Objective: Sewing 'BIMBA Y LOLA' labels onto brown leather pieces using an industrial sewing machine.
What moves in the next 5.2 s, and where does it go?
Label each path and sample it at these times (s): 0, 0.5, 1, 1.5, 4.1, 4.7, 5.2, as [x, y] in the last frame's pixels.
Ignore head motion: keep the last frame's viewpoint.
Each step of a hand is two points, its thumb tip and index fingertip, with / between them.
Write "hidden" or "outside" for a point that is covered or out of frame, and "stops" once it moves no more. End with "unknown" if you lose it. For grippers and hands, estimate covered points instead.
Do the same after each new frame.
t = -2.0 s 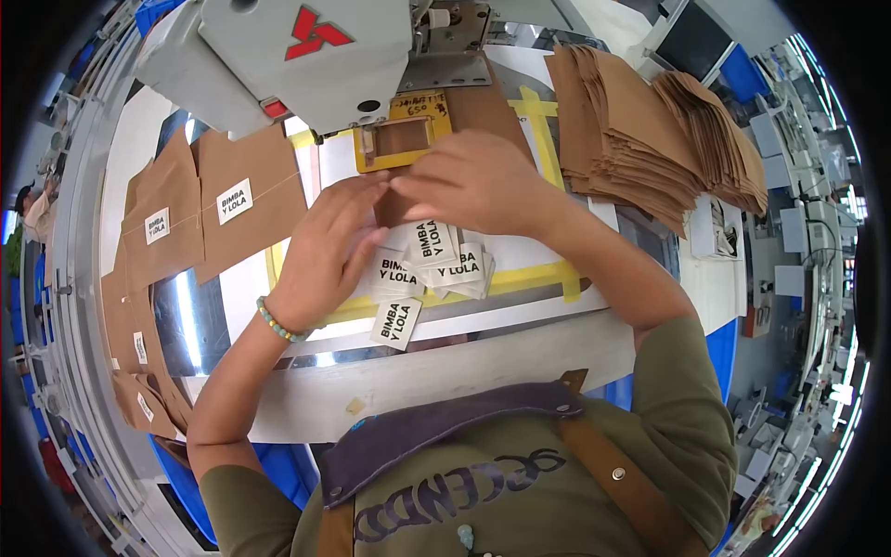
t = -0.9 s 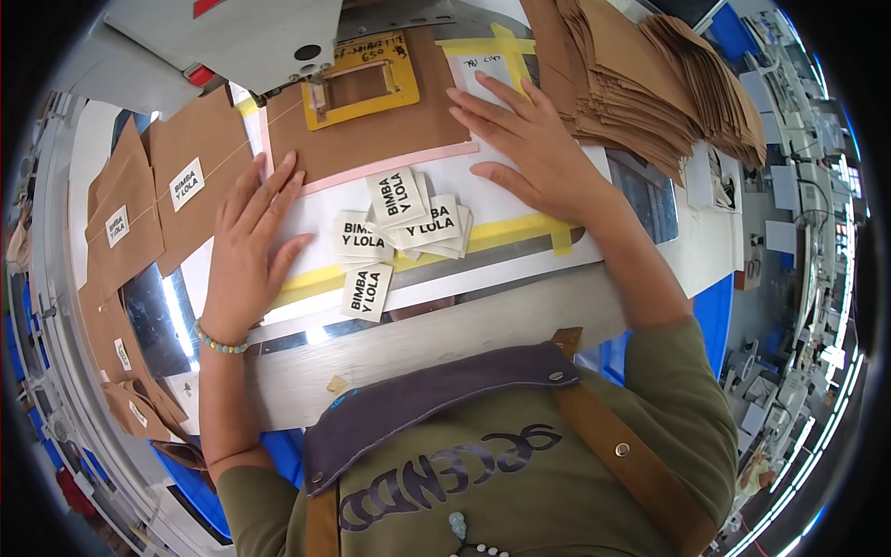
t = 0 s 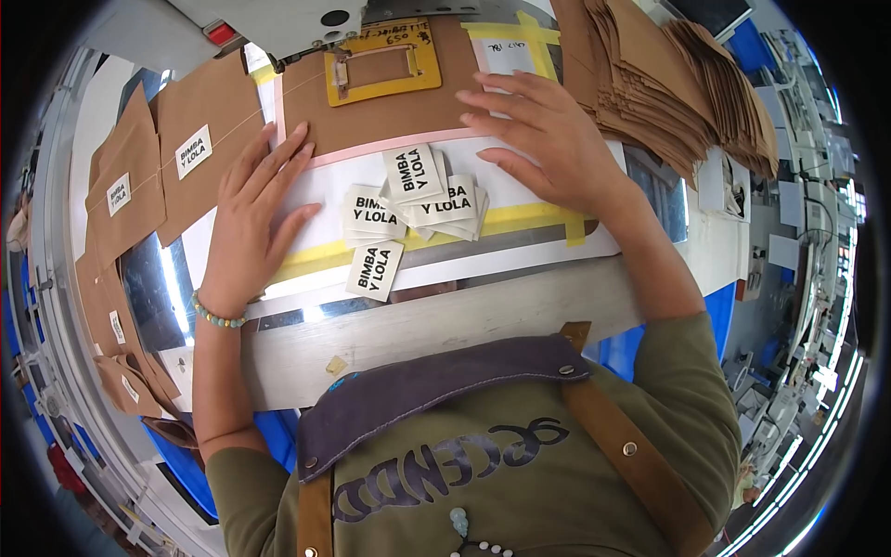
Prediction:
brown leather piece: [379, 100] [374, 101] [377, 102] [377, 102] [358, 100] stops
white BIMBA Y LOLA label: [412, 171] [406, 170] [364, 69] [374, 65] [331, 69] [314, 78] [322, 72]
right hand: [484, 154]/[469, 117] [443, 165]/[429, 158] [400, 87]/[399, 81] [405, 110]/[397, 73] [519, 28]/[509, 13] unknown

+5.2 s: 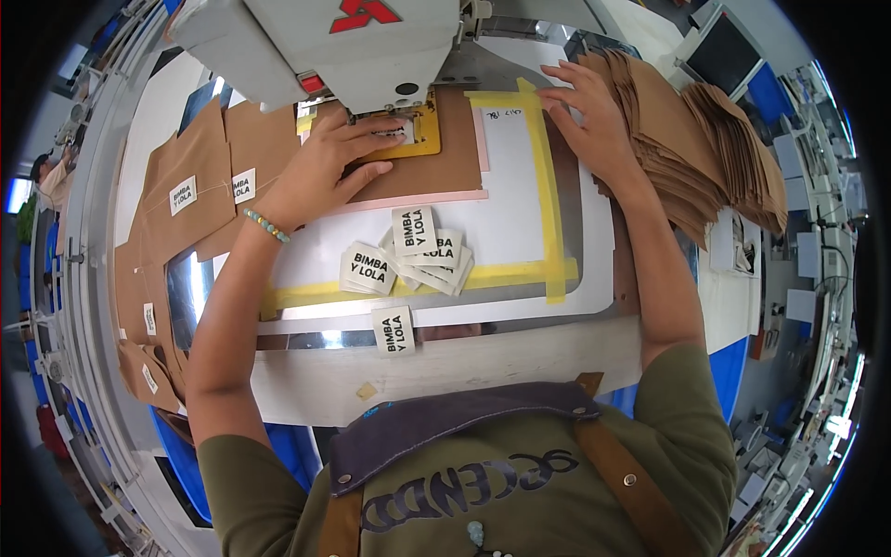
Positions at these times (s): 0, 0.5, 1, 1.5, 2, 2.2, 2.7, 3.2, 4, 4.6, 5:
brown leather piece: [411, 160] [400, 139] [401, 144] [428, 148] [268, 161] [284, 171] [284, 171] [284, 171] [277, 157] [266, 158] [266, 158]
brown leather piece: hidden hidden hidden hidden hidden hidden hidden hidden [657, 105] [655, 98] [645, 88]
white BIMBA Y LOLA label: [391, 132] [390, 114] [269, 165] stops
white BIMBA Y LOLA label: [394, 331] [394, 331] [394, 331] [394, 331] [394, 331] [394, 331] [419, 349] [441, 268] [454, 263] stops
left hand: [384, 170]/[397, 142] [358, 146]/[372, 121] [315, 183]/[317, 136] [356, 173]/[355, 155] [223, 227]/[219, 221] [262, 270]/[246, 247] [397, 352]/[410, 333] [451, 313]/[468, 213] [291, 162]/[289, 120] [327, 201]/[341, 178] [347, 210]/[364, 187]
right hand: [551, 104]/[542, 93] [544, 108]/[537, 99] [479, 178]/[464, 158] [488, 189]/[494, 173] [525, 195]/[532, 194] [503, 226]/[501, 208] [490, 229]/[472, 197] [571, 155]/[568, 131] [663, 128]/[657, 120] [661, 117]/[660, 125] [638, 104]/[637, 100]

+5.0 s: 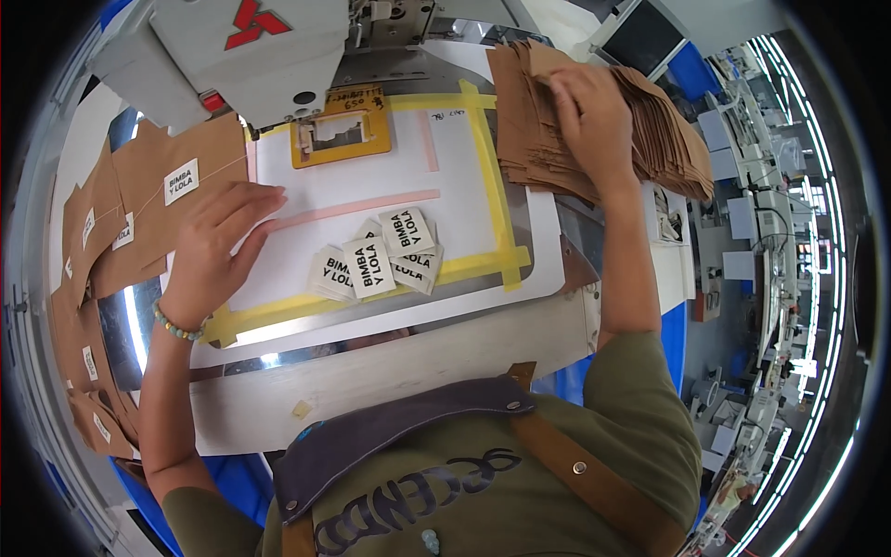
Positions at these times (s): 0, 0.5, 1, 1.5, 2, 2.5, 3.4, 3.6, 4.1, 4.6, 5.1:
brown leather piece: [560, 77] [403, 122] [343, 156] [343, 161] [345, 163] [344, 162] [341, 163] stops
white BIMBA Y LOLA label: [406, 230] [406, 230] [406, 230] [406, 230] [406, 230] [406, 230] [406, 230] [393, 212] [349, 198] [337, 207] [362, 148]
left hand: [262, 226]/[276, 201] [324, 234]/[332, 196] [266, 256]/[272, 206] [276, 259]/[278, 208] [280, 262]/[280, 208] [277, 266]/[278, 208] [267, 256]/[273, 208] [269, 254]/[273, 205] [335, 218]/[334, 222] [326, 207]/[362, 209] [300, 191]/[310, 169]
right hand: [550, 92]/[550, 89] [367, 201]/[362, 188] [433, 214]/[416, 169] [440, 206]/[419, 159] [449, 219]/[428, 182] [448, 220]/[427, 187] [412, 248]/[395, 226] [409, 243]/[397, 226] [389, 182]/[370, 169] [362, 189]/[331, 164] [365, 133]/[359, 126]

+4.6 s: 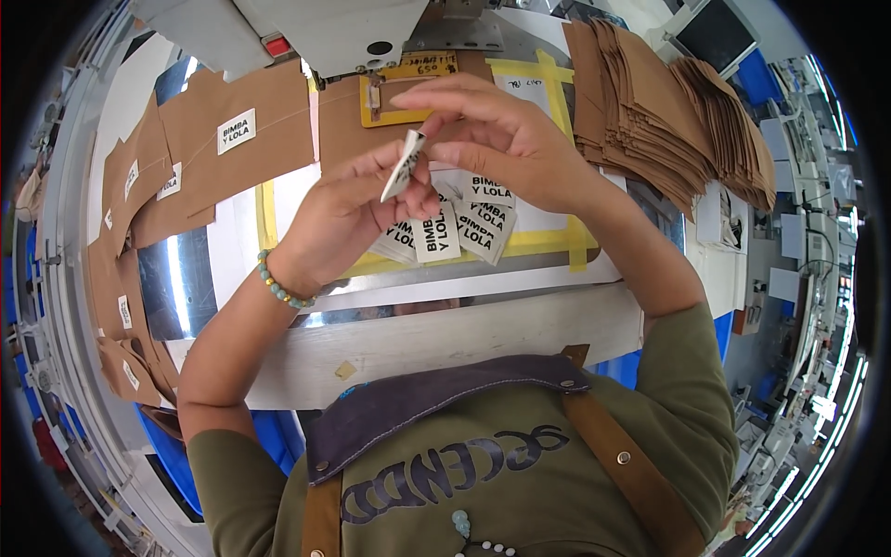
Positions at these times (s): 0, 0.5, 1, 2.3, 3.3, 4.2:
brown leather piece: [390, 118] [390, 118] [390, 118] [390, 118] [413, 106] [390, 120]
white BIMBA Y LOLA label: [404, 164] [429, 108] [409, 92] [408, 93] [406, 74] [381, 89]
left hand: [396, 162]/[433, 168] [364, 145]/[375, 123] [386, 150]/[396, 106] [350, 144]/[357, 106] [318, 144]/[324, 108] [349, 140]/[372, 104]
right hand: [437, 147]/[404, 117] [436, 92]/[428, 85] [415, 83]/[416, 79] [436, 111]/[397, 109] [439, 98]/[408, 88] [531, 65]/[516, 55]

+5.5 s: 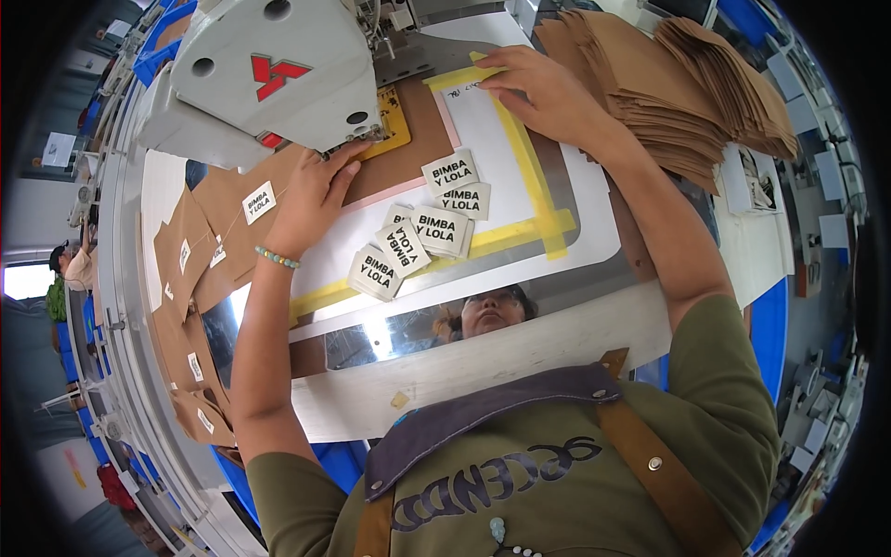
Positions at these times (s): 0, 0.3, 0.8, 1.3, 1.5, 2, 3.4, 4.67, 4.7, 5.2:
brown leather piece: [376, 160] [381, 158] [398, 160] [395, 178] [307, 189] [260, 216] stops
brown leather piece: hidden hidden hidden hidden hidden [619, 80] [619, 55] [630, 61] [630, 59] [676, 31]
white BIMBA Y LOLA label: [356, 141] [255, 219] stops
white BIMBA Y LOLA label: [451, 171] [451, 171] [472, 193] [506, 204] stops
left hand: [353, 171]/[359, 147] [323, 195]/[313, 168] [343, 213]/[330, 173] [340, 215]/[336, 209] [273, 245]/[271, 240] [228, 276]/[224, 238] [389, 262]/[401, 239] [412, 219]/[414, 201] stops
right hand: [499, 92]/[485, 85] [479, 116]/[464, 104] [483, 243]/[469, 216] [492, 228]/[492, 209] [503, 220]/[496, 202] [598, 99]/[592, 73] [630, 76]/[630, 69] [641, 78]/[642, 71] [644, 78]/[646, 72] [684, 31]/[674, 24]

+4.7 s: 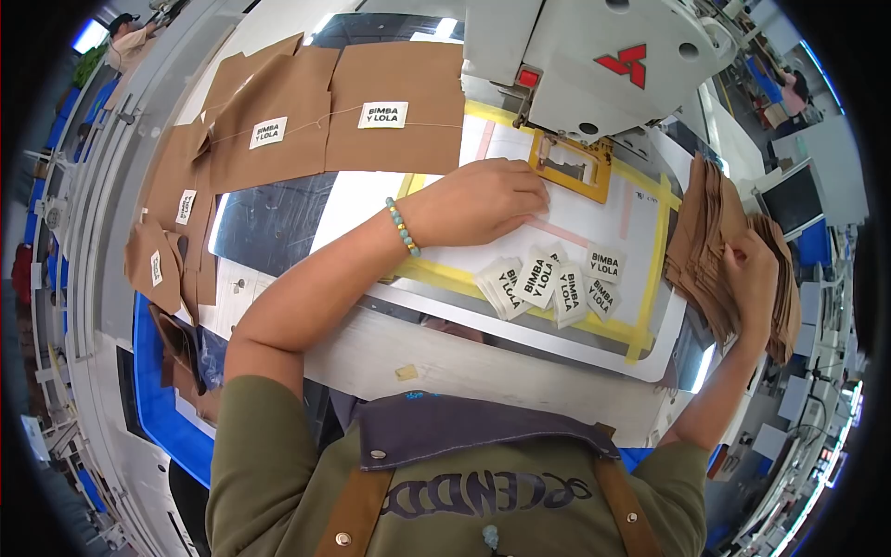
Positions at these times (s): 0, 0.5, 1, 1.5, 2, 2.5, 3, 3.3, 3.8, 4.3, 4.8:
brown leather piece: [731, 230] [772, 234] [655, 201] [645, 206] [572, 176] [563, 191] [558, 195] [553, 189] [554, 194] [551, 194] [560, 195]
white BIMBA Y LOLA label: [604, 263] [604, 263] [604, 263] [604, 263] [604, 263] [604, 263] [604, 263] [604, 263] [604, 263] [601, 265] [583, 170]
left hand: [530, 224]/[542, 213] [537, 224]/[553, 215] [538, 242]/[570, 228] [547, 257]/[577, 223] [493, 227]/[508, 180] [436, 210]/[475, 186] [433, 196]/[469, 175] [445, 207]/[486, 178] [444, 205]/[478, 186] [441, 204]/[476, 185] [492, 214]/[528, 192]
right hand: [731, 249]/[734, 245] [777, 239]/[774, 229] [594, 235]/[592, 221] [598, 204]/[606, 164] [631, 248]/[636, 202] [618, 271]/[618, 238] [611, 280]/[612, 242] [609, 281]/[608, 241] [607, 277]/[605, 245] [610, 288]/[614, 270] [600, 199]/[601, 195]

